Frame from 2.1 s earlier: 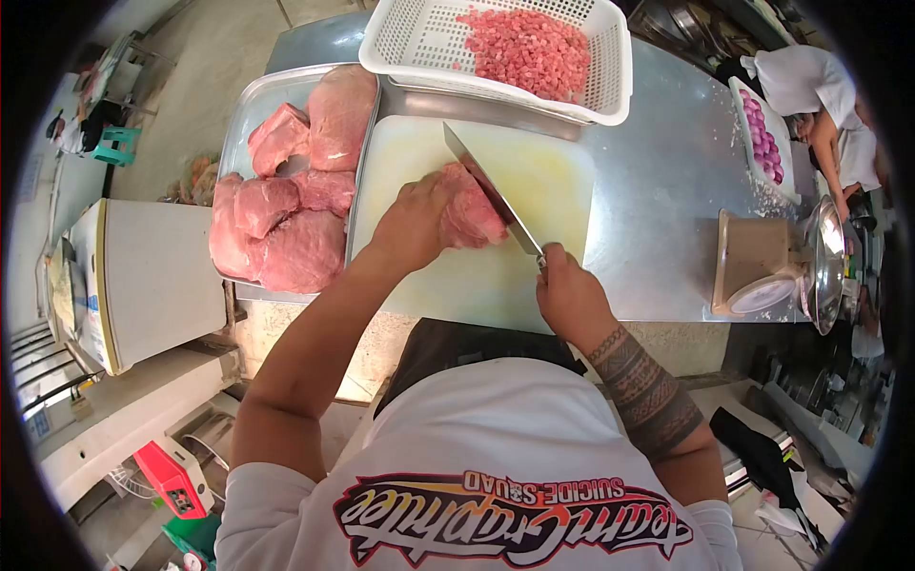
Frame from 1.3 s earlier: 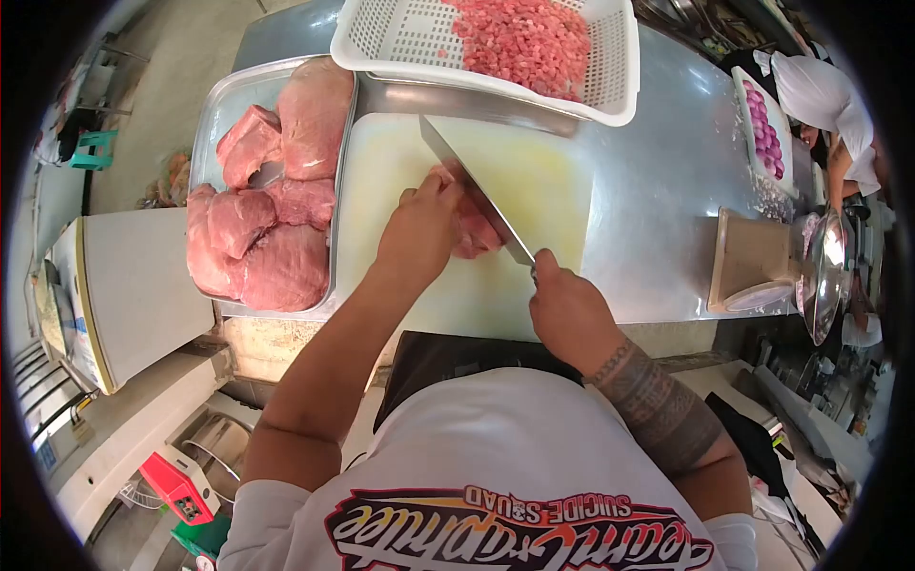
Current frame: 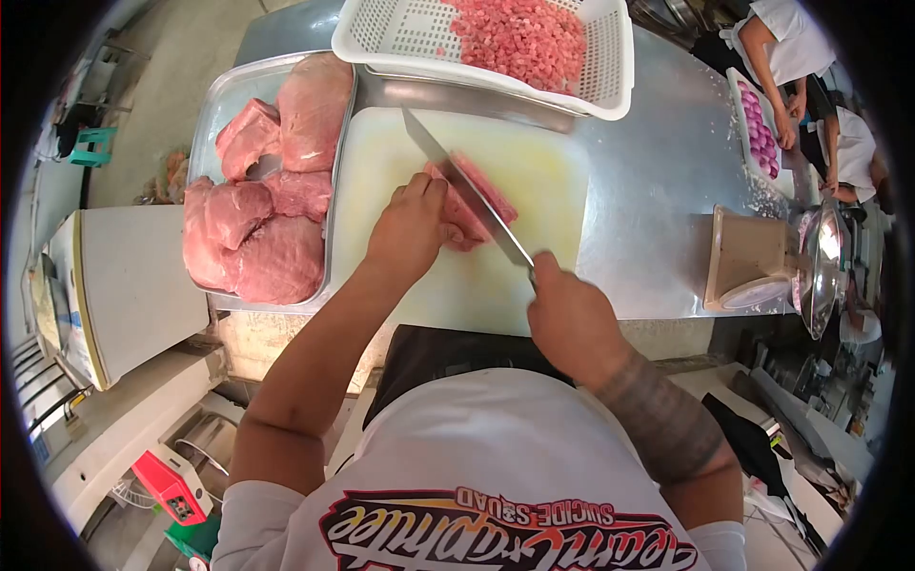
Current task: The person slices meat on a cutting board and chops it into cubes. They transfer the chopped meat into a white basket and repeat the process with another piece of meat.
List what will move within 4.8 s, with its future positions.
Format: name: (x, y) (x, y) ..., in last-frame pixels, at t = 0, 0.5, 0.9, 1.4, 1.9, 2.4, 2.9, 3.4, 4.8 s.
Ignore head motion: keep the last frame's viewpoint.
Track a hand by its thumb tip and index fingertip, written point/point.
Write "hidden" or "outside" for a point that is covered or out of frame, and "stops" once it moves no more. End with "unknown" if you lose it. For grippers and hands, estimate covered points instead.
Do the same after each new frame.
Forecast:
steel cleaver: (469, 190) (438, 167) (471, 211) (452, 192) (432, 173) (443, 205) (455, 226) (428, 197) (562, 229)
pink piece of pork: (470, 203) (469, 199) (473, 200) (469, 199) (465, 200) (467, 199) (468, 201) (466, 201) (473, 225)
left hand: (451, 233)/(442, 185) (452, 235)/(438, 191) (450, 232)/(438, 187) (437, 235)/(430, 195) (436, 233)/(428, 195) (438, 227)/(428, 204) (430, 230)/(423, 217) (427, 227)/(419, 218) (479, 266)/(462, 195)
right hand: (543, 297)/(545, 280) (499, 251)/(498, 227) (536, 318)/(536, 297) (524, 301)/(525, 280) (491, 257)/(493, 238) (506, 302)/(507, 283) (521, 328)/(524, 305) (497, 300)/(498, 275) (571, 328)/(580, 307)

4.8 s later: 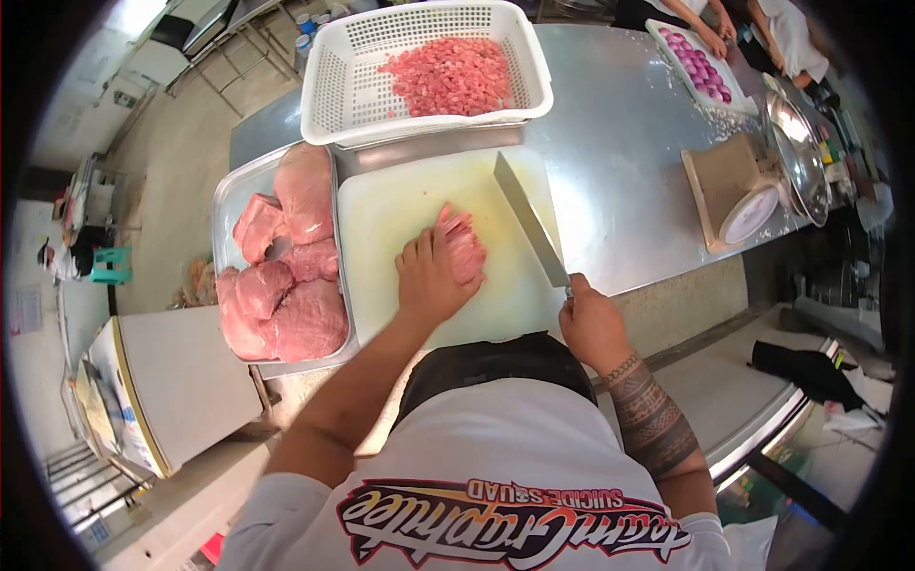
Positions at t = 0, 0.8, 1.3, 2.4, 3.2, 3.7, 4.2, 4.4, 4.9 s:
steel cleaver: (532, 223) (466, 229) (483, 251) (463, 235) (472, 231) (424, 209) (407, 209) (440, 213) (407, 213)
pink piece of pork: (457, 246) (446, 257) (440, 265) (449, 261) (449, 232) (443, 226) (446, 223) (446, 231) (454, 223)
left hand: (476, 279)/(440, 223) (458, 245)/(441, 236) (454, 255)/(440, 236) (469, 279)/(427, 235) (430, 229)/(420, 218) (432, 231)/(417, 216) (425, 229)/(414, 219) (419, 238)/(409, 226) (428, 240)/(415, 229)
right hand: (571, 306)/(573, 286) (539, 287)/(539, 272) (563, 317)/(559, 298) (536, 292)/(535, 278) (563, 290)/(561, 276) (496, 250)/(493, 234) (475, 254)/(471, 239) (510, 261)/(508, 248) (479, 267)/(474, 250)

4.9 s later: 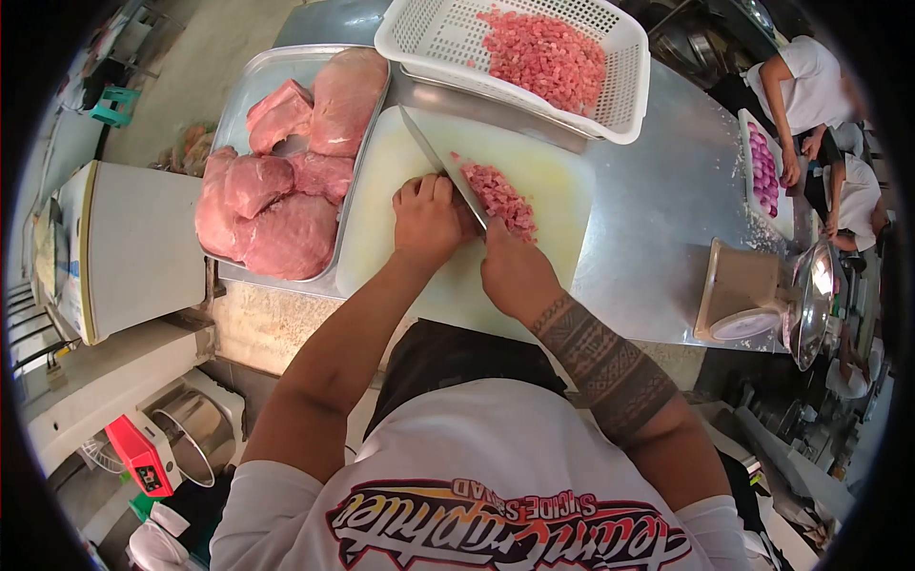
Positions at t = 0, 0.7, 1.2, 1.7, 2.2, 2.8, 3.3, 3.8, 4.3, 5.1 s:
steel cleaver: (448, 171) (443, 175) (478, 232) (443, 183) (447, 204) (462, 241) (430, 198) (422, 197) (431, 234) (413, 210)
pink piece of pork: (488, 201) (486, 203) (487, 213) (480, 206) (480, 209) (479, 213) (479, 210) (473, 211) (468, 213) (464, 216)
left hand: (453, 206)/(445, 189) (450, 206)/(444, 189) (434, 207)/(435, 187) (431, 202)/(430, 186) (426, 208)/(427, 192) (414, 205)/(418, 190) (412, 205)/(413, 192) (409, 209)/(413, 194) (403, 209)/(406, 198) (395, 213)/(400, 204)
right hand: (496, 258)/(498, 239) (491, 263)/(495, 243) (535, 337)/(538, 310) (492, 264)/(498, 240) (497, 296)/(499, 279) (520, 344)/(525, 324) (479, 279)/(484, 253) (468, 286)/(474, 258) (483, 329)/(488, 317) (458, 299)/(466, 285)

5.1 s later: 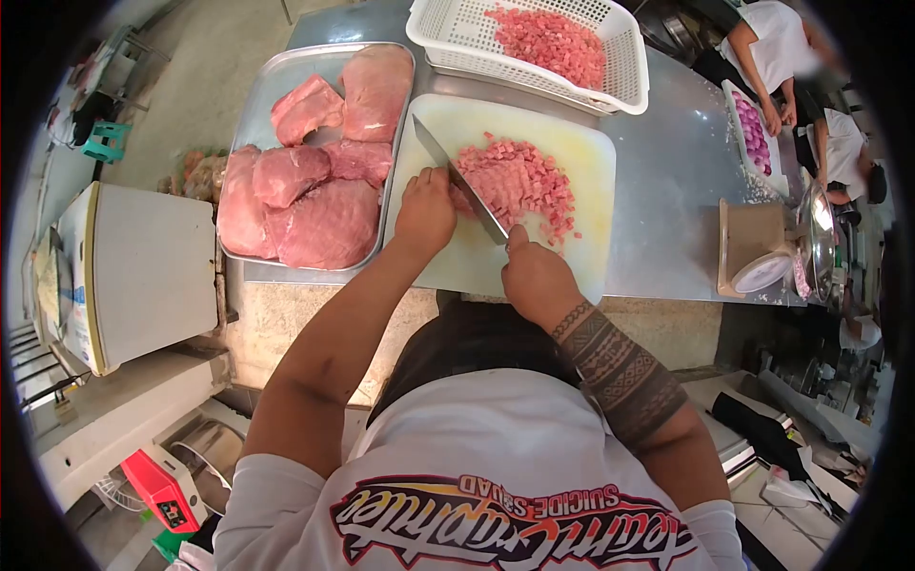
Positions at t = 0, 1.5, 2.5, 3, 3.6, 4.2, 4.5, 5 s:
steel cleaver: (462, 183) (476, 181) (627, 258) (543, 206) (569, 196) (620, 216) (628, 242) (589, 182)
pink piece of pork: (510, 186) (525, 185) (517, 189) (523, 186) (543, 179) (508, 163) (508, 163) (517, 165)
left hand: (439, 191)/(443, 182) (440, 211)/(442, 203) (489, 203)/(480, 135) (551, 261)/(549, 189) (581, 242)/(592, 179) (562, 24)/(550, 20) (539, 68)/(515, 73) (540, 164)/(543, 121)
right hand: (515, 265)/(520, 250) (523, 253)/(528, 239) (622, 322)/(622, 316) (521, 278)/(525, 271) (554, 283)/(554, 279) (632, 284)/(625, 277) (636, 303)/(632, 297) (607, 238)/(603, 233)

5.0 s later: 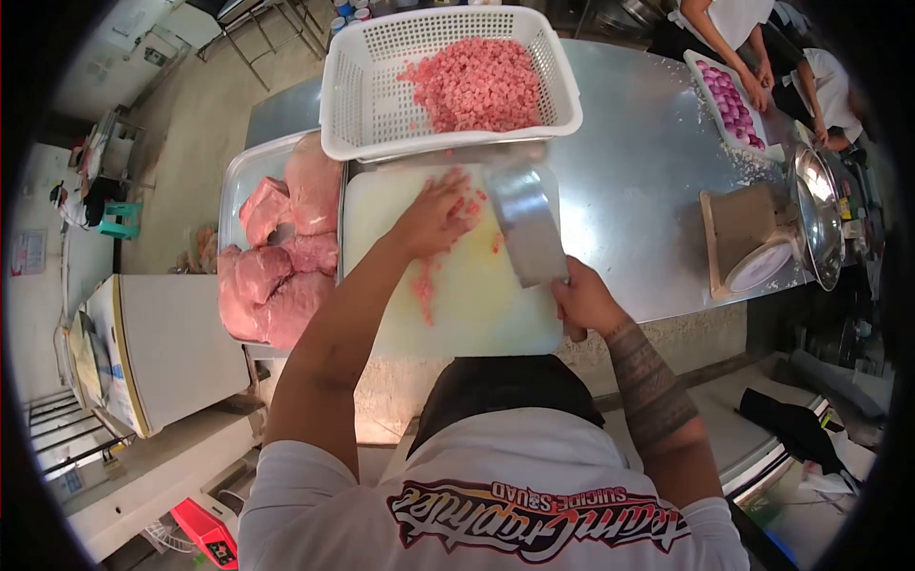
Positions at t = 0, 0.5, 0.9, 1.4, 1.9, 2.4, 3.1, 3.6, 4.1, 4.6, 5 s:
steel cleaver: (526, 226) (452, 271) (407, 264) (485, 177) (586, 281) (561, 271) (546, 265) (538, 260) (529, 257) (490, 284) (478, 280)
pink piece of pork: (448, 228) (431, 282) (405, 272) (440, 57) hidden hidden hidden hidden hidden hidden hidden
rectangular chunk of pork: (265, 210) (265, 210) (265, 210) (265, 210) (265, 210) (265, 210) (265, 210) (267, 199) (460, 307) (464, 301) (452, 293)
left hand: (468, 223)/(465, 175) (447, 314)/(426, 251) (446, 296)/(404, 252) (471, 65)/(441, 24) (436, 161)/(436, 151) (450, 154)/(433, 153) (363, 137)/(342, 113) (275, 218)/(252, 175) (430, 314)/(480, 278) (447, 288)/(446, 258) (417, 254)/(411, 240)
right hand: (553, 282)/(551, 275) (489, 330)/(499, 322) (445, 334)/(449, 322) (520, 257)/(515, 241) (600, 351)/(599, 343) (578, 341)/(592, 338) (573, 334)/(578, 318) (568, 333)/(576, 317) (567, 328)/(571, 308) (558, 352)/(559, 338) (555, 355)/(524, 290)

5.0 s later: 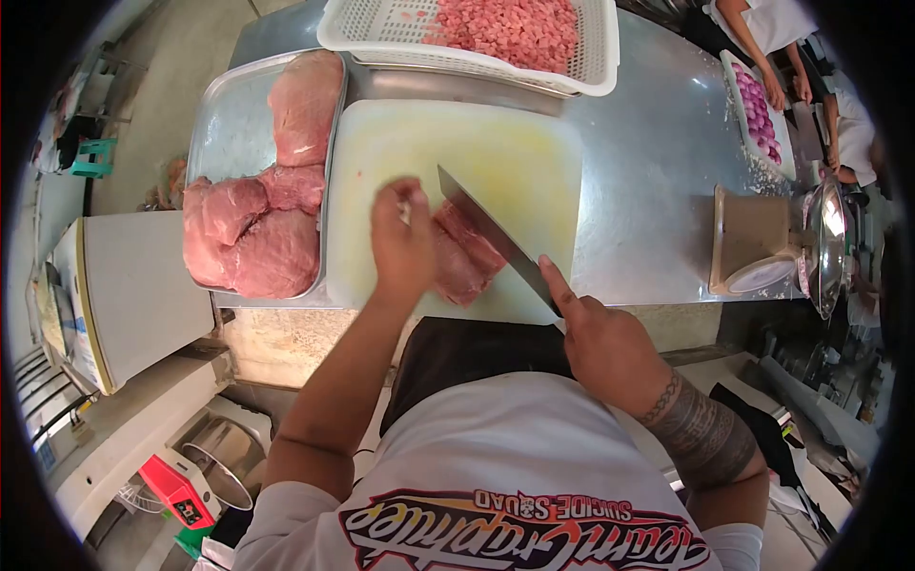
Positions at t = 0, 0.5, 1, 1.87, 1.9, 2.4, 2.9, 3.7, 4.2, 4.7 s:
steel cleaver: (497, 238) (498, 246) (474, 228) (462, 223) (463, 222) (459, 230) (457, 243) (450, 248) (436, 238) (428, 242)
left hand: (423, 198)/(417, 181) (470, 112)/(455, 150) (429, 114)/(420, 151) (417, 112)/(410, 148) (418, 111)/(411, 147) (409, 119)/(401, 155) (402, 119)/(397, 159) (396, 128)/(391, 166) (375, 118)/(373, 157) (381, 141)/(376, 175)
right hand: (573, 335)/(552, 258) (563, 323)/(567, 309) (525, 292)/(527, 281) (524, 290)/(521, 280) (525, 290)/(522, 280) (526, 307)/(522, 295) (533, 324)/(529, 312) (524, 325)/(520, 311) (512, 313)/(509, 300) (496, 307)/(493, 295)

